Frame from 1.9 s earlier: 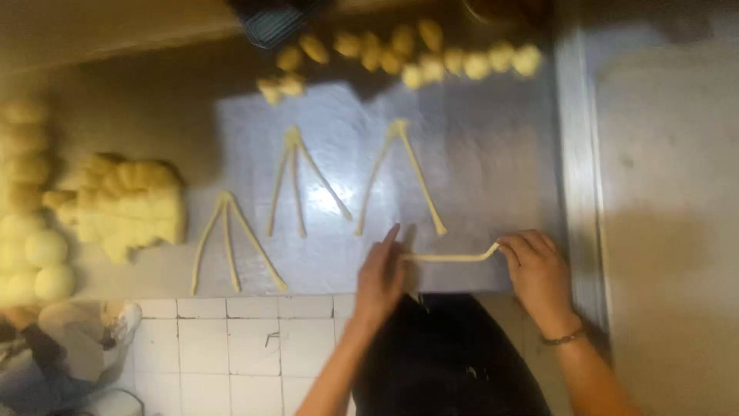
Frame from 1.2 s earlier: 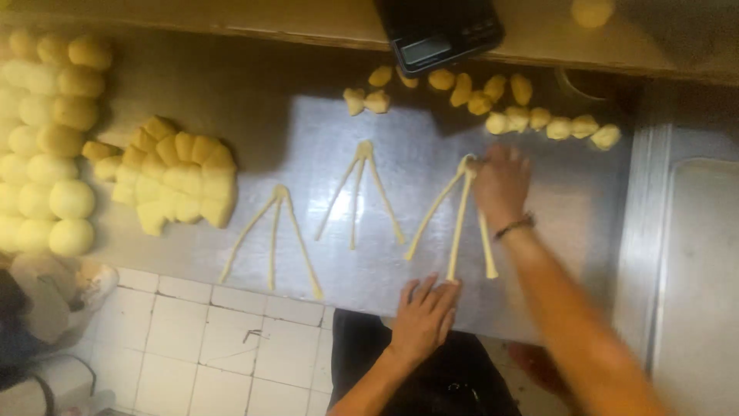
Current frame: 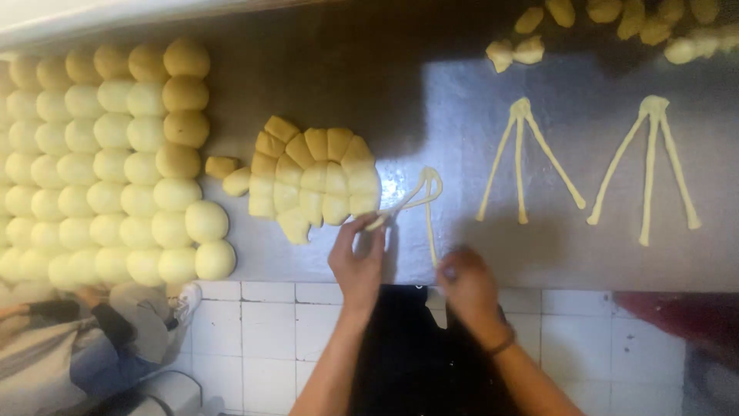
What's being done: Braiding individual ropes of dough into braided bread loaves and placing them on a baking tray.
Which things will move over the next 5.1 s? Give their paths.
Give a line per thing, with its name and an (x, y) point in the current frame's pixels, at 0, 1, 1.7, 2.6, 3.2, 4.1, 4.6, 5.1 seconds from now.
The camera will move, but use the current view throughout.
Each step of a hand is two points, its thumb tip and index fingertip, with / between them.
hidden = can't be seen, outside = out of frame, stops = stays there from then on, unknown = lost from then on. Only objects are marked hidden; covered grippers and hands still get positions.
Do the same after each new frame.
left hand: (380, 228)/(371, 215) (379, 207)/(376, 199) (398, 235)/(395, 224) (403, 242)/(393, 226) (425, 264)/(423, 243) (407, 244)/(401, 234) (412, 260)/(412, 246) (417, 257)/(413, 239)
right hand: (444, 265)/(457, 258) (397, 239)/(407, 211) (453, 214)/(461, 208) (430, 233)/(436, 226) (431, 243)/(428, 229) (421, 240)/(427, 232) (423, 255)/(411, 236) (452, 184)/(433, 171)

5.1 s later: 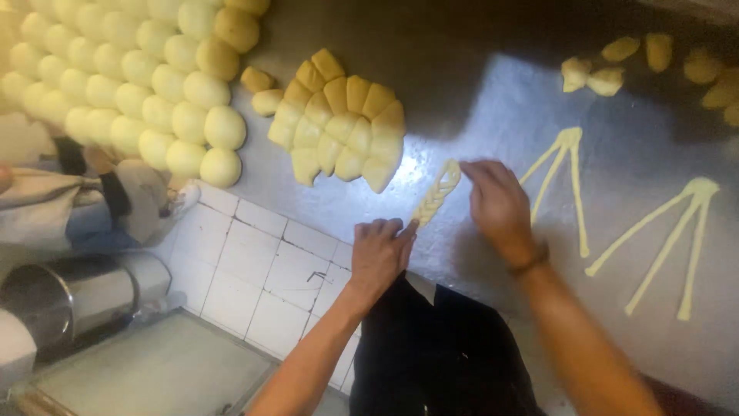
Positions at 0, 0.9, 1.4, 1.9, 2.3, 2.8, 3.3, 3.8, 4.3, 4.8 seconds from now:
three-strand dough braid: (436, 194) (541, 215) outside outside outside stops
three-strand dough braid: (554, 179) (554, 179) (554, 179) (554, 179) (554, 179) (529, 174) (536, 137) (542, 122) (525, 140) (530, 133)
left hand: (412, 243)/(415, 225) (528, 228)/(517, 193) outside outside outside (480, 222)/(464, 199) (495, 97)/(492, 69) (471, 119)/(477, 105) (529, 181)/(539, 152) (466, 125)/(472, 119)
right hand: (475, 188)/(462, 168) (609, 217)/(591, 186) outside outside outside (584, 256)/(611, 245) (493, 207)/(532, 192) (575, 131)/(589, 127) (599, 166)/(610, 162) (490, 153)/(509, 140)

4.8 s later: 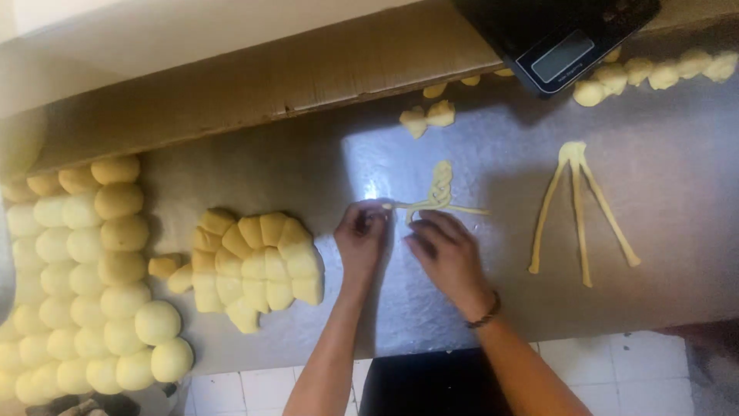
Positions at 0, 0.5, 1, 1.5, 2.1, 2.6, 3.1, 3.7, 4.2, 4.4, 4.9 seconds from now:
three-strand dough braid: (440, 193) (442, 197) (440, 194) (438, 197) (440, 197) (438, 201) (437, 199) (460, 204) outside outside outside
left hand: (385, 217)/(387, 211) (476, 255)/(479, 240) (412, 219)/(408, 206) (424, 255)/(420, 242) (435, 242)/(432, 238) (427, 246)/(422, 243) (431, 254)/(429, 232) (469, 230)/(458, 226) outside outside outside
right hand: (415, 240)/(423, 224) (480, 210)/(487, 203) (441, 232)/(450, 212) (441, 248)/(428, 231) (442, 233)/(447, 227) (445, 247)/(432, 237) (471, 183)/(455, 167) (507, 200)/(506, 185) outside outside outside

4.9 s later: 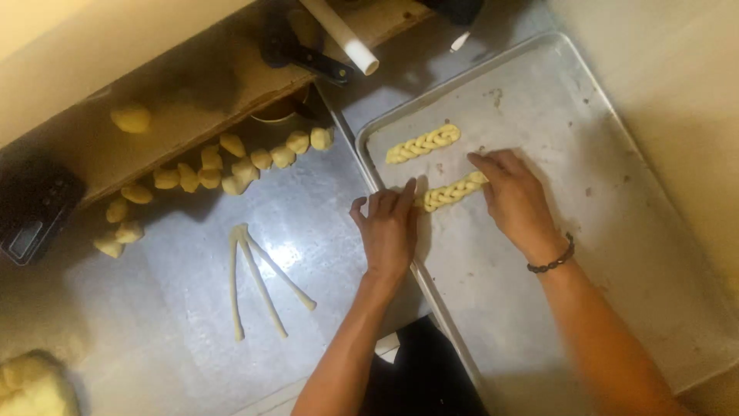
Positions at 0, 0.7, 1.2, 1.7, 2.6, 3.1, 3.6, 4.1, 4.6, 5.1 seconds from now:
three-strand dough braid: (453, 192) (439, 199) stops
three-strand dough braid: (259, 278) (259, 278) (212, 264) (223, 250) (226, 253) (239, 253) (224, 260) (225, 263) (223, 263) (219, 270)
thin dough rope: (264, 290) (264, 290) (230, 286) hidden hidden hidden hidden hidden hidden hidden
left hand: (415, 209)/(415, 187) (224, 342)/(202, 334) (139, 289)/(131, 277) (214, 296)/(202, 268) (179, 289)/(165, 280) (210, 312)/(193, 292) (203, 287)/(201, 279) (213, 301)/(212, 294) (236, 312)/(233, 303) (231, 307)/(229, 304)
right hand: (485, 186)/(469, 160) (310, 313)/(318, 294) (212, 328)/(235, 289) (250, 229)/(255, 224) (217, 281)/(220, 271) (270, 262)/(273, 254) (248, 279)/(246, 266) (233, 307)/(219, 294) (236, 302)/(226, 290) (261, 302)/(245, 292)

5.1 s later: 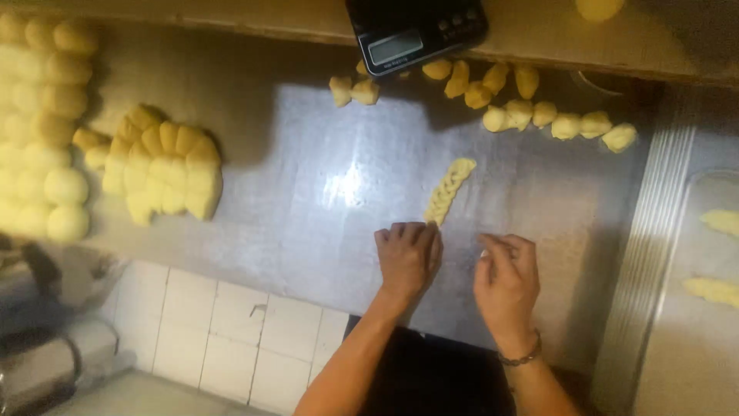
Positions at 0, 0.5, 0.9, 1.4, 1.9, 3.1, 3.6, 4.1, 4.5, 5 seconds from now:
three-strand dough braid: (448, 192) (438, 180) (440, 194) (535, 262) (695, 342) (687, 352) stops
small dough piece: (619, 138) (619, 138) (619, 138) (619, 138) (619, 138) (535, 238) (440, 266) (506, 229) (501, 255) (497, 229)
left hand: (434, 233)/(431, 228) (418, 213)/(400, 223) (422, 226)/(415, 210) (523, 281)/(522, 244) (684, 358)/(711, 332) (368, 265)/(369, 247) (344, 229)/(343, 209) (482, 218)/(511, 181) (479, 222)/(478, 190) (480, 200)/(487, 168)
right hand: (483, 255)/(478, 236) (513, 227)/(513, 205) (466, 175)/(456, 163) (607, 300)/(606, 256) outside (527, 253)/(570, 237) (438, 257)/(486, 245) (523, 226)/(553, 192) (491, 237)/(510, 215) (524, 205)/(527, 183)

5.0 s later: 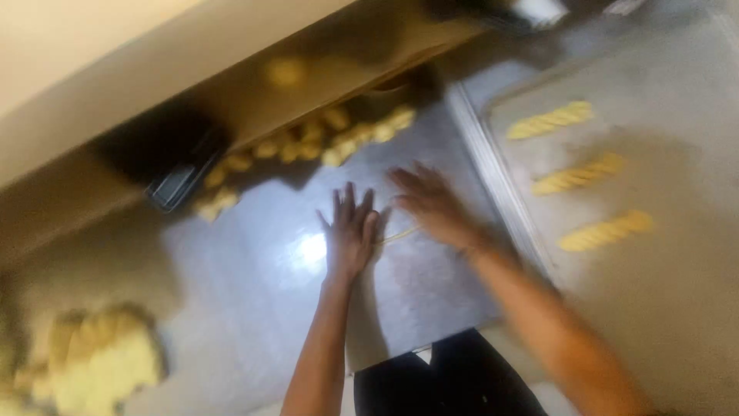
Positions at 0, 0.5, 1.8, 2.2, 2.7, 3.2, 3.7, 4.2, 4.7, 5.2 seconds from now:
small dough piece: (396, 237) (238, 338) (218, 352) stops
small dough piece: (225, 198) (225, 198) hidden (336, 259) (364, 280) (347, 259) (283, 306) (248, 346) stops
small dough piece: (207, 209) (207, 209) (207, 209) (207, 209) (207, 209) (207, 209) (207, 209) (207, 209) (246, 256) (340, 239)
left hand: (372, 222)/(359, 195) (231, 403)/(202, 396) (249, 366)/(221, 363) (326, 286)/(298, 258) (324, 285)/(301, 270) (326, 245)/(302, 223) (283, 359)/(259, 341) (330, 392)/(310, 379) (312, 411)/(286, 398) (292, 374)/(269, 361)
right hand: (401, 206)/(391, 189) (266, 266)/(259, 265) (324, 267)/(330, 220) (294, 207)/(298, 168) (359, 256)/(357, 230) (324, 235)/(313, 201) (308, 263)/(303, 257) (217, 312)/(200, 309) (237, 262)/(213, 230) (350, 311)/(343, 272)

